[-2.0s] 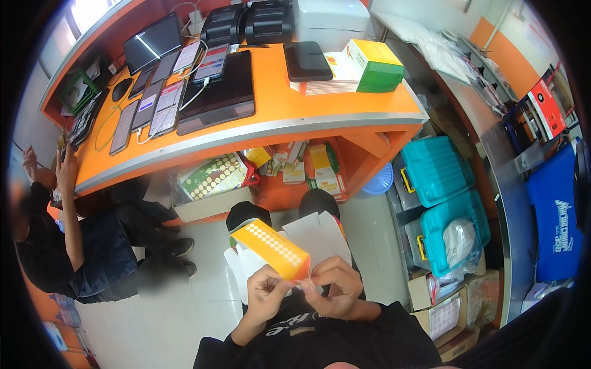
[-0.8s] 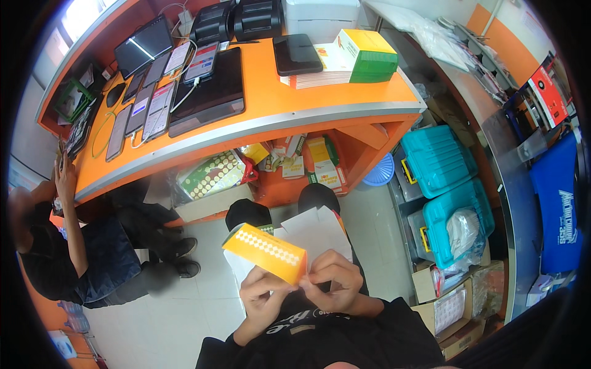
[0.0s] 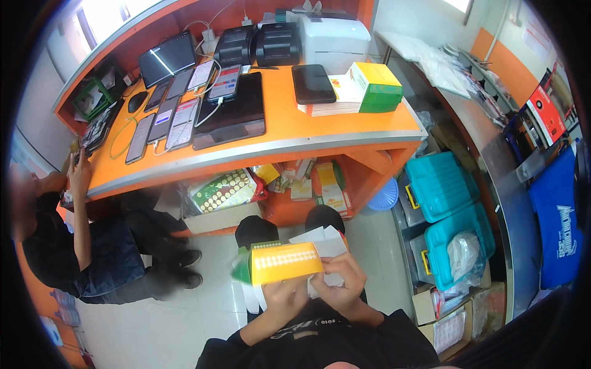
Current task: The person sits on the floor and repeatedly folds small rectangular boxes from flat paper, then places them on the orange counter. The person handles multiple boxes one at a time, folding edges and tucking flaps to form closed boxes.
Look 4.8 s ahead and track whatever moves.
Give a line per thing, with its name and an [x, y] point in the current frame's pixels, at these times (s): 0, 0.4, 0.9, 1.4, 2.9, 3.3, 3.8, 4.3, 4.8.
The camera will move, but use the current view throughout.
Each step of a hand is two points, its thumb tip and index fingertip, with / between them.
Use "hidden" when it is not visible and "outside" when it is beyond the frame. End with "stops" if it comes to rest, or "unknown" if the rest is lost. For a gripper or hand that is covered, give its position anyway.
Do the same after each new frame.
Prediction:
yellow, green and white printed paper box: [282, 264] [289, 252] [247, 240] [256, 256] [329, 259] [330, 250] [338, 242] [352, 241] [352, 246]
left hand: [301, 274]/[306, 263] [257, 248]/[275, 238] [281, 251]/[271, 240] [289, 257]/[283, 246] [278, 251]/[255, 244] [291, 260]/[291, 246] [293, 258]/[296, 250] [302, 250]/[303, 243] [303, 250]/[304, 243]
right hand: [315, 268]/[322, 266] [333, 246]/[341, 240] [306, 261]/[304, 255] [302, 248]/[305, 250] [330, 238]/[329, 240] [314, 257]/[311, 250] [317, 247]/[317, 240] [323, 246]/[324, 240] [325, 244]/[327, 237]

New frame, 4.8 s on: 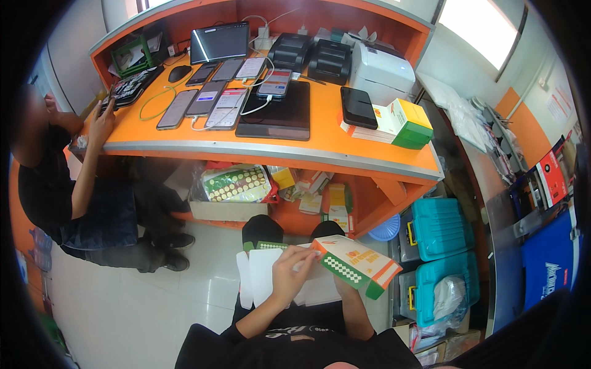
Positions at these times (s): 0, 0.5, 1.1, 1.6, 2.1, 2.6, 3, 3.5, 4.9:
yellow, green and white printed paper box: [356, 263] [356, 262] [353, 258] [353, 252] [352, 250] [352, 255] [359, 269] [364, 277] [351, 268]
left hand: [313, 256]/[315, 250] [312, 258]/[314, 252] [312, 260]/[313, 255] [313, 260]/[313, 256] [314, 261]/[314, 257] [313, 260]/[314, 256] [313, 263]/[315, 259] [316, 268]/[316, 263] [317, 269]/[314, 260]
right hand: [328, 257]/[332, 251] [323, 259]/[329, 248] [322, 258]/[320, 252] [321, 256]/[319, 252] [323, 256]/[316, 257] [320, 258]/[321, 249] [325, 263]/[331, 248] [331, 266]/[337, 252] [321, 269]/[323, 258]

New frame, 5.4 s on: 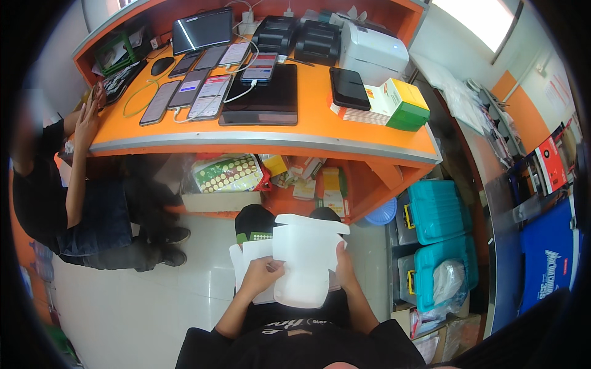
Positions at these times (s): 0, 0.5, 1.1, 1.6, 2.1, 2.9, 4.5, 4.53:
yellow, green and white printed paper box: [306, 259] [302, 262] [298, 265] [297, 276] [297, 277] [294, 273] [313, 274] [313, 274]
left hand: [283, 269]/[278, 265] [283, 253]/[284, 239] [275, 245]/[267, 241] [292, 243]/[291, 243] [302, 256]/[302, 254] [305, 260]/[307, 256] stops
right hand: [340, 242]/[331, 232] [323, 245]/[310, 239] [314, 250]/[319, 228] [307, 260]/[303, 251] [314, 253]/[315, 254] [310, 260]/[315, 261] [313, 259]/[313, 256] [312, 260]/[312, 256]

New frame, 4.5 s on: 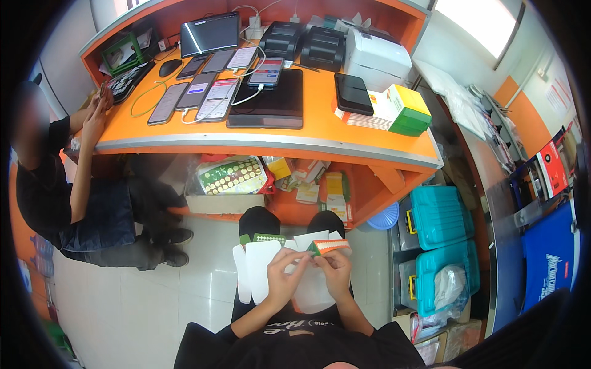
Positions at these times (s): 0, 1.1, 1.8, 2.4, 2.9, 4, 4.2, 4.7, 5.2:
yellow, green and white printed paper box: [316, 272] [331, 266] [316, 272] [299, 274] [306, 263] [314, 241] [341, 230] [408, 189] [398, 77]
left hand: [307, 259]/[309, 252] [311, 271]/[312, 267] [309, 253]/[317, 236] [294, 238]/[290, 249] [296, 248]/[295, 245] [306, 230]/[308, 223] [339, 211]/[343, 204] [406, 167]/[416, 153] [368, 108]/[334, 82]
right hand: [315, 258]/[315, 255] [322, 262]/[321, 253] [301, 260]/[299, 253] [313, 240]/[314, 244] [337, 227]/[334, 229] [334, 240]/[337, 221] [380, 229]/[357, 211] [425, 193]/[414, 170] [396, 95]/[397, 64]

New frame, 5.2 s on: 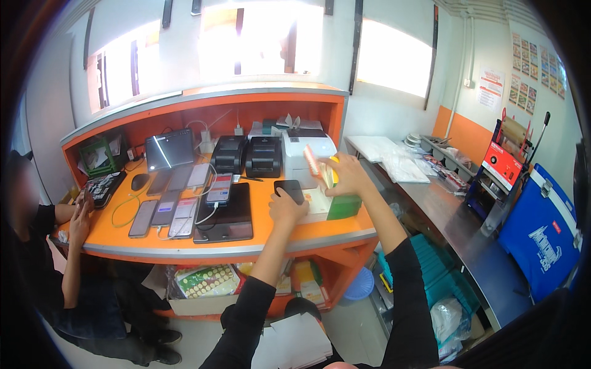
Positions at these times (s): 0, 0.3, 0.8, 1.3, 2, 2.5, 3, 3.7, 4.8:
yellow, green and white printed paper box: [325, 173] [320, 182] [323, 191] [332, 191] [327, 196] stops
yellow, green and white printed paper box: [295, 340] [295, 340] [295, 340] [295, 340] [295, 340] [295, 340] [295, 340] [288, 345] [316, 320]
flat black rectangular device: [289, 192] [289, 192] [258, 178] [293, 193] stops
left hand: [309, 206]/[277, 190] [310, 209]/[276, 190] [274, 189]/[240, 182] [310, 205]/[285, 189] [310, 206]/[288, 191] [309, 202]/[289, 191] [308, 201]/[299, 190] [296, 346]/[279, 320] [276, 324]/[276, 315]
right hand: [327, 189]/[323, 161] [326, 204]/[317, 177] [315, 211]/[304, 184] [313, 212]/[311, 202] [326, 185]/[333, 175] [326, 182]/[331, 175] [335, 197]/[337, 188] [309, 329]/[314, 317] [320, 315]/[311, 308]

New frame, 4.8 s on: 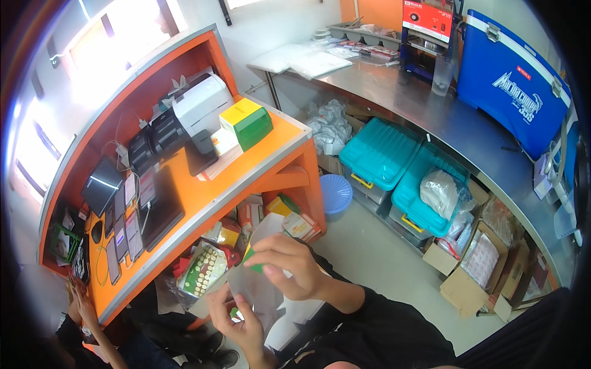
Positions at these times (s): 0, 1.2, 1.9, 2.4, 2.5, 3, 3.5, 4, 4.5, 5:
yellow, green and white printed paper box: [260, 275] [255, 272] [255, 275] [259, 276] [262, 277] [247, 301] [271, 305] [271, 303] [269, 302] [262, 304]
left hand: [238, 292]/[233, 283] [250, 293]/[246, 290] [255, 300]/[248, 300] [261, 302]/[254, 300] [259, 300]/[252, 299] [216, 297]/[216, 299] [238, 278]/[241, 284] [259, 281]/[260, 279] [267, 280]/[266, 275] [267, 280]/[265, 278]
right hand: [267, 264]/[252, 263] [257, 291]/[253, 280] [263, 300]/[256, 291] [266, 293]/[257, 284] [265, 291]/[256, 283] [264, 275]/[261, 239] [274, 282]/[253, 275] [272, 268]/[271, 265] [271, 272]/[271, 271] [271, 278]/[273, 277]

